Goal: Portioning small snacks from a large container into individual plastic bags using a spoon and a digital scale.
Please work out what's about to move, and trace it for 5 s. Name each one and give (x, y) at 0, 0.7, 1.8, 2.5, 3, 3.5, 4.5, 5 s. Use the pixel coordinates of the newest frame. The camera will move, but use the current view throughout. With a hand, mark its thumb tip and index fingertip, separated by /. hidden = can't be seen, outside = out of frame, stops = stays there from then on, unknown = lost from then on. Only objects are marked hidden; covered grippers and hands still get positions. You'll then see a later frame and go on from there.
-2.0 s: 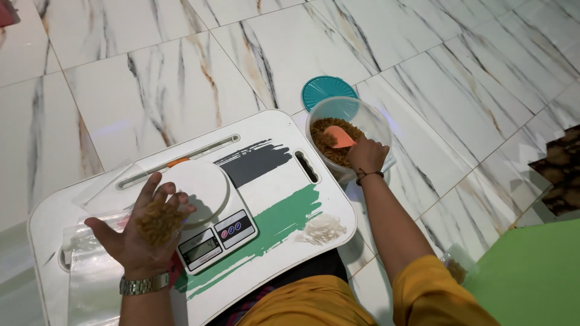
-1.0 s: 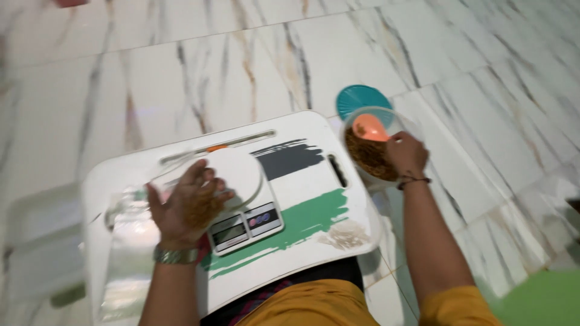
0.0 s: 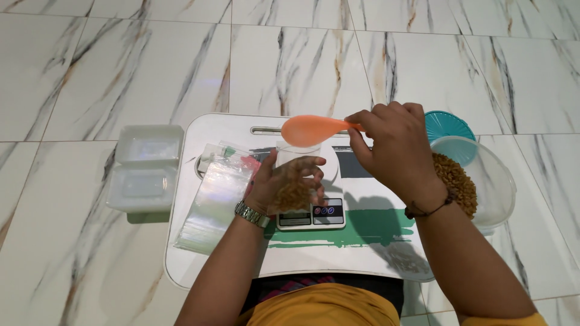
orange plastic spoon: (319, 129) (448, 198) (444, 194) stops
small clear plastic bag: (295, 181) (294, 177) (298, 153) (315, 146) (313, 149) (316, 162) (305, 163) (305, 162)
left hand: (269, 148)/(322, 160) (260, 140)/(308, 136) (305, 166)/(292, 157) (320, 156)/(312, 162) (317, 159)/(308, 170) (303, 167)/(300, 169) (270, 151)/(269, 146) (269, 149)/(270, 146)
right hand: (352, 129)/(352, 123) (473, 203)/(470, 206) (307, 169)/(303, 161) (327, 158)/(321, 156) (324, 156)/(319, 156) (335, 155)/(332, 150) (345, 158)/(340, 171) (355, 155)/(346, 160)

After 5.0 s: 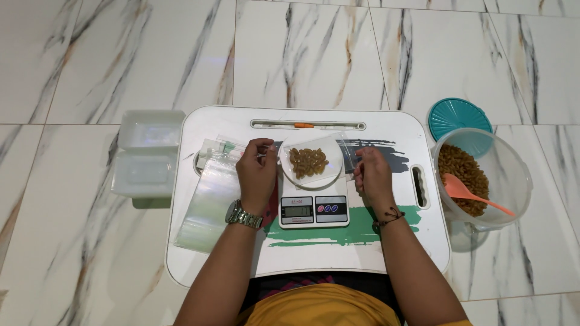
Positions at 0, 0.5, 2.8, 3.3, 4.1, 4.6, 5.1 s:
small clear plastic bag: (310, 161) (313, 160) outside outside hidden hidden hidden
stack of clear plastic bags: (210, 201) (210, 201) hidden hidden (236, 174) (221, 191) (265, 191)
right hand: (366, 151)/(356, 155) (350, 160)/(349, 157) outside outside (501, 184)/(523, 175) (325, 162)/(323, 156) (317, 175)/(312, 163)

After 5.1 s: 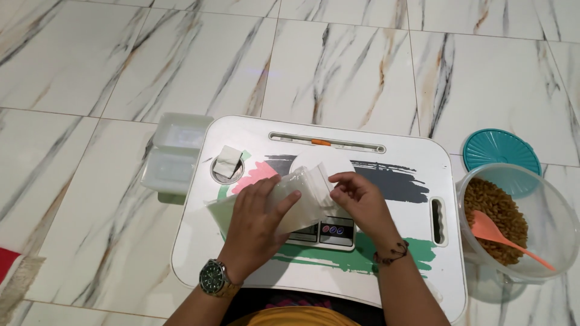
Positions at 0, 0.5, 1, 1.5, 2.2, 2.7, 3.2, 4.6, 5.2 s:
stack of clear plastic bags: (276, 204) (252, 201) (228, 196) (226, 202) stops
small clear plastic bag: hidden (333, 177) (324, 166) (299, 179) (301, 181) (301, 181) (298, 187) (308, 197) (314, 204)
left hand: (285, 230)/(298, 191) (275, 217)/(273, 175) (261, 199)/(235, 160) (319, 214)/(302, 208) (316, 206)/(309, 211) (314, 206)/(313, 213) (310, 204)/(309, 215) (317, 211)/(313, 188) (314, 219)/(321, 178)
right hand: (333, 194)/(330, 181) (372, 172)/(366, 167) (345, 178)/(345, 170) (310, 208)/(308, 200) (319, 210)/(311, 198) (317, 212)/(314, 201) (313, 206)/(311, 200) (316, 205)/(307, 205) (317, 209)/(310, 202)

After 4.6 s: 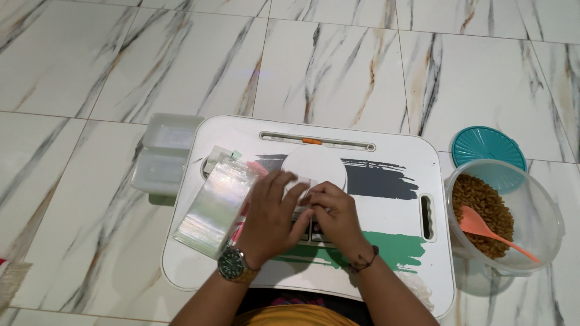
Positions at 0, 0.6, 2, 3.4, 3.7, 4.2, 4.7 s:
orange plastic spoon: (485, 230) (485, 230) (485, 230) (503, 214) (504, 211) (505, 209) (447, 155)
small clear plastic bag: (301, 195) (307, 201) (306, 212) (297, 161) (295, 160) (294, 163) (288, 177)
left hand: (310, 208)/(306, 185) (308, 217)/(313, 175) (314, 232)/(310, 188) (274, 156)/(318, 141) (273, 157)/(317, 142) (274, 159)/(316, 142) (271, 164)/(308, 143)
right hand: (310, 203)/(301, 203) (310, 206)/(303, 200) (312, 222)/(309, 205) (516, 229)/(516, 234) (518, 226)/(518, 230) (523, 227)/(518, 231) (477, 170)/(479, 171)

